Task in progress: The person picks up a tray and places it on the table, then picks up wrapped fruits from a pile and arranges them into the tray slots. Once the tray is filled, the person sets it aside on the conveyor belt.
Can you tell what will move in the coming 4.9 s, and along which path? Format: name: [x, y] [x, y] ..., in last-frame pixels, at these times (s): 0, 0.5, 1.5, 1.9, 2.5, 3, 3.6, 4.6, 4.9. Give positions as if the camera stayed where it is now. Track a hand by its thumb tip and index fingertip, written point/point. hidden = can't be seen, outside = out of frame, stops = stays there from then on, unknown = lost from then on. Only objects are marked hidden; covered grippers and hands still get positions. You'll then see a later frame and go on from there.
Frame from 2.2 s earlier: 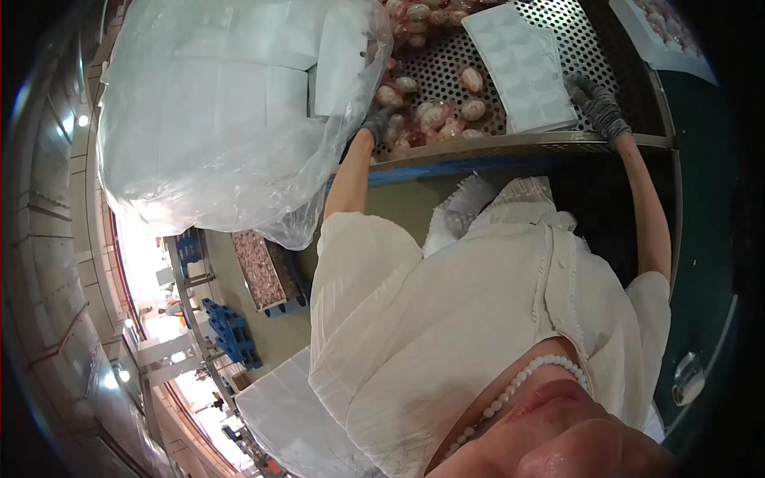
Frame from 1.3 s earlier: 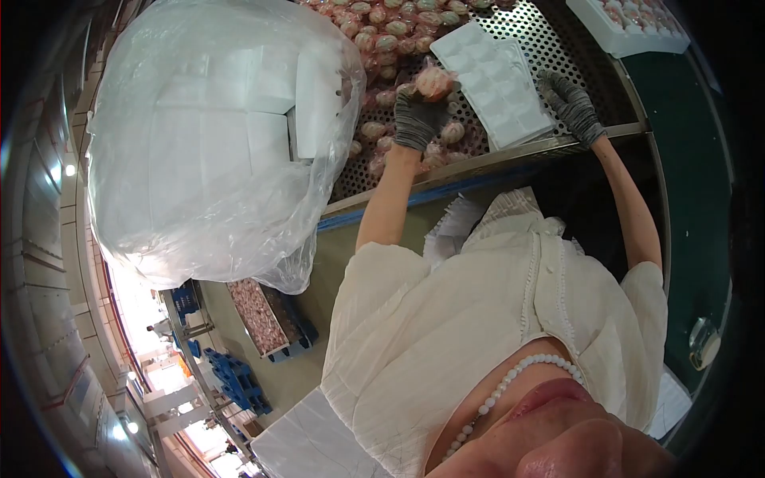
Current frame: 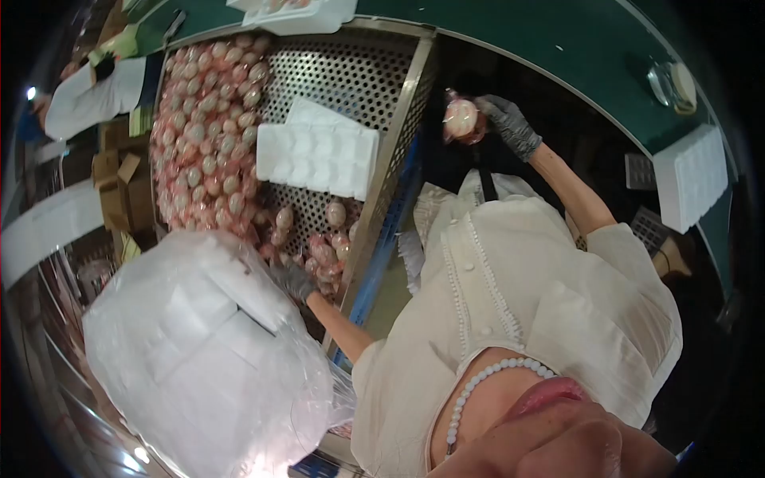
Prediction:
white foam tray: [317, 159] [317, 159] [317, 159] [317, 159] [317, 159] [317, 159] [317, 159] [315, 103] [316, 107]
wrapped fruit: [461, 118] [541, 135] hidden hidden hidden hidden hidden hidden hidden
left hand: [284, 255]/[273, 259] [292, 272]/[287, 282] [290, 248]/[285, 243] unknown
right hand: [481, 103]/[473, 101] [540, 134]/[538, 139] [553, 129]/[550, 128] [541, 106]/[536, 105] [525, 91]/[520, 89] [515, 91]/[509, 84] [400, 91]/[388, 86] [333, 139]/[319, 123] [342, 136]/[322, 125]

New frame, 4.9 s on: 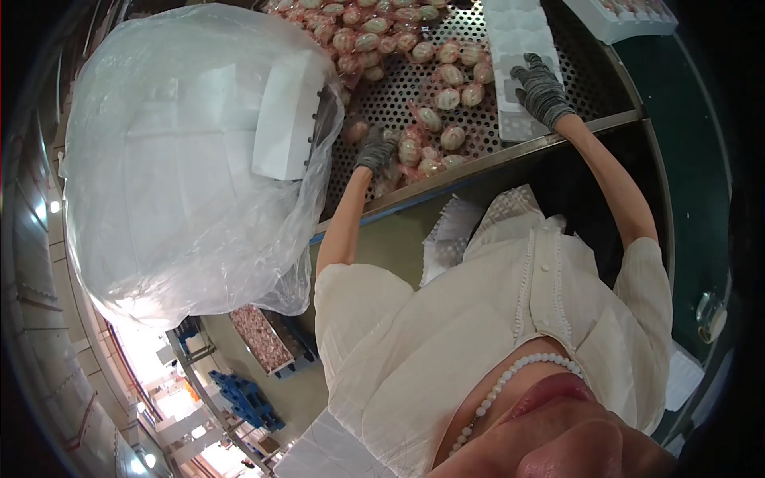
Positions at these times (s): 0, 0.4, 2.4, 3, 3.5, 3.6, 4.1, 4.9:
white foam tray: [521, 54] [523, 52] [533, 54] [533, 54] [508, 70] [517, 54] [525, 58] [507, 65]
left hand: [389, 135]/[377, 128] [475, 100]/[467, 68] [498, 70]/[493, 52] [493, 62]/[487, 45] [437, 95]/[431, 89] [447, 90]/[433, 76] [491, 103]/[482, 74] [436, 69]/[426, 63]
right hand: [526, 92]/[521, 70] [538, 93]/[530, 74] [642, 218]/[645, 208] [568, 59]/[580, 33] [542, 75]/[540, 47] [549, 67]/[549, 43] [553, 72]/[557, 48] [532, 70]/[542, 53]

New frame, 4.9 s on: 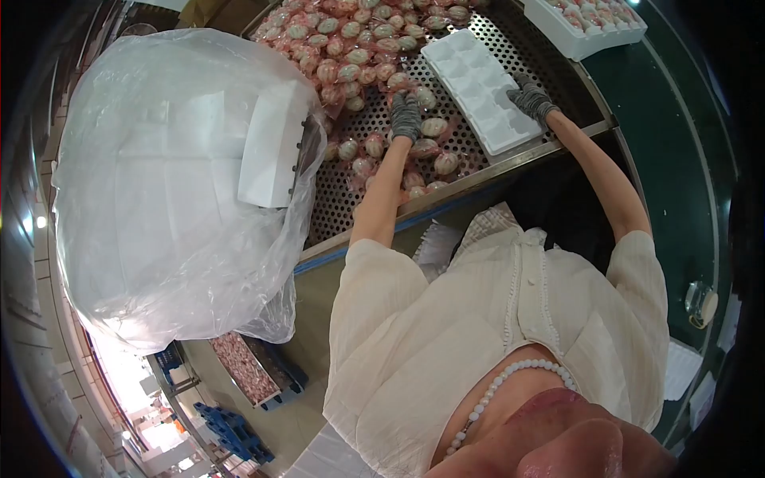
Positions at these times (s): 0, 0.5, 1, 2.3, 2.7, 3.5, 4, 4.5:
wrapped fruit: [422, 98] [417, 86] [512, 96] [491, 72] [487, 74] stops
wrapped fruit: hidden hidden [396, 104] [396, 104] [396, 104] [408, 95] [484, 66] [519, 91]
left hand: [413, 98]/[404, 92] [404, 80]/[405, 80] [488, 81]/[492, 80] [486, 93]/[484, 86] [475, 78]/[475, 73] [395, 91]/[391, 89] [460, 68]/[457, 59] [498, 102]/[494, 92]
right hand: [505, 93]/[514, 76] [513, 78]/[513, 59] [513, 94]/[508, 89] [491, 75]/[497, 69] [492, 79]/[496, 75] [493, 82]/[494, 76] [492, 60]/[488, 59] [527, 100]/[525, 76]

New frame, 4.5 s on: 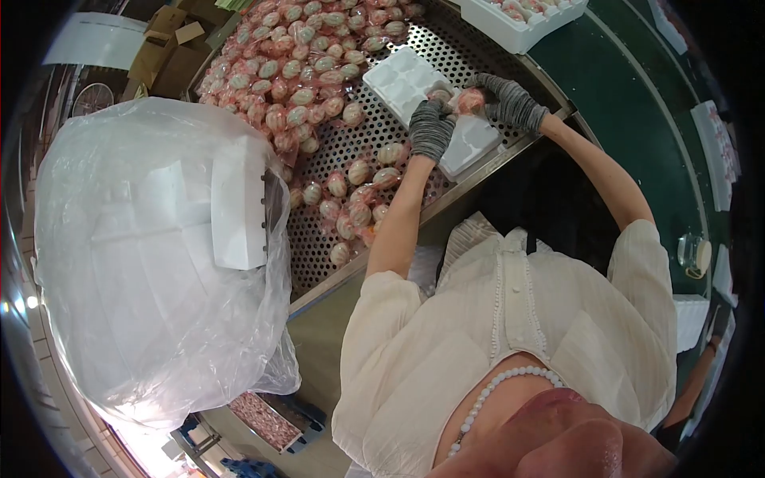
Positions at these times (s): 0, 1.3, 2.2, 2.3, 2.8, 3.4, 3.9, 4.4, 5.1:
wrapped fruit: [470, 100] [455, 110] [447, 111] [445, 110] hidden hidden [447, 112] stops
wrapped fruit: hidden hidden hidden hidden [411, 131] [478, 112] [481, 130] [475, 128] [463, 132]
left hand: [450, 117]/[445, 107] [445, 119]/[443, 112] [409, 157]/[392, 127] [409, 168]/[390, 133] [388, 136]/[384, 131] [445, 102]/[444, 101] [452, 112]/[453, 107] [457, 131]/[455, 125] [453, 138]/[451, 129]
right hand: [479, 109]/[473, 84] [463, 117]/[465, 106] [445, 116]/[445, 111] [443, 115]/[443, 109] [440, 142]/[424, 111] [478, 123]/[475, 105] [484, 134]/[477, 118] [475, 132]/[470, 116] [469, 136]/[472, 125]

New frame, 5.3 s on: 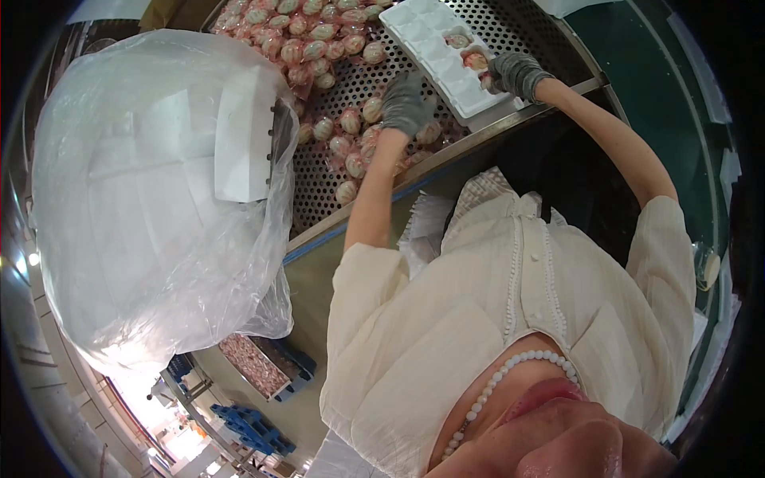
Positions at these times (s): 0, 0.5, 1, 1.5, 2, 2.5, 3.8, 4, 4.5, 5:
wrapped fruit: [407, 106] [420, 76] [478, 73] [475, 70] [468, 83] [466, 95] stops
wrapped fruit: hidden hidden hidden hidden hidden hidden [384, 52] [429, 43] [452, 42] [452, 65]
left hand: [431, 94]/[426, 75] [400, 83]/[399, 81] [463, 69]/[461, 63] [456, 72]/[450, 65] [457, 101]/[450, 89] [457, 108]/[453, 91] [359, 55]/[359, 60] [399, 45]/[396, 47] [431, 55]/[432, 55] [441, 69]/[437, 68]
right hand: [495, 87]/[500, 77] [489, 75]/[484, 59] [482, 70]/[478, 58] [476, 76]/[473, 56] [474, 89]/[466, 59] [462, 81]/[463, 77] [457, 64]/[457, 49] [440, 47]/[433, 47] [458, 49]/[456, 39] [454, 73]/[450, 41]

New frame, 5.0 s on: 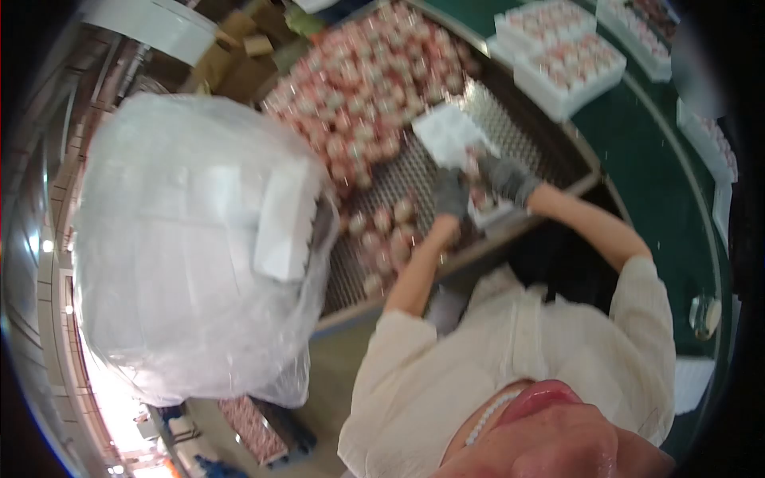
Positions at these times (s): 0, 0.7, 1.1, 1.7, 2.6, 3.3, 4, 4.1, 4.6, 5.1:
wrapped fruit: hidden [403, 211] [403, 211] [403, 211] [427, 198] [473, 169] [477, 131] [477, 125] [467, 123] [462, 130]
left hand: [463, 180]/[460, 178] [462, 183]/[464, 171] [461, 194]/[458, 179] [464, 198]/[464, 185] [426, 200]/[425, 193] [464, 165]/[464, 156] [457, 130]/[456, 129] [461, 133]/[459, 132] [459, 140]/[457, 135] [463, 146]/[457, 133]
right hand: [473, 183]/[472, 153] [489, 187]/[471, 167] [466, 182]/[467, 169] [468, 179]/[472, 174] [475, 188]/[472, 171] [469, 161]/[473, 152] [476, 133]/[478, 122] [472, 122]/[479, 122] [459, 130]/[467, 110] [472, 127]/[468, 119]

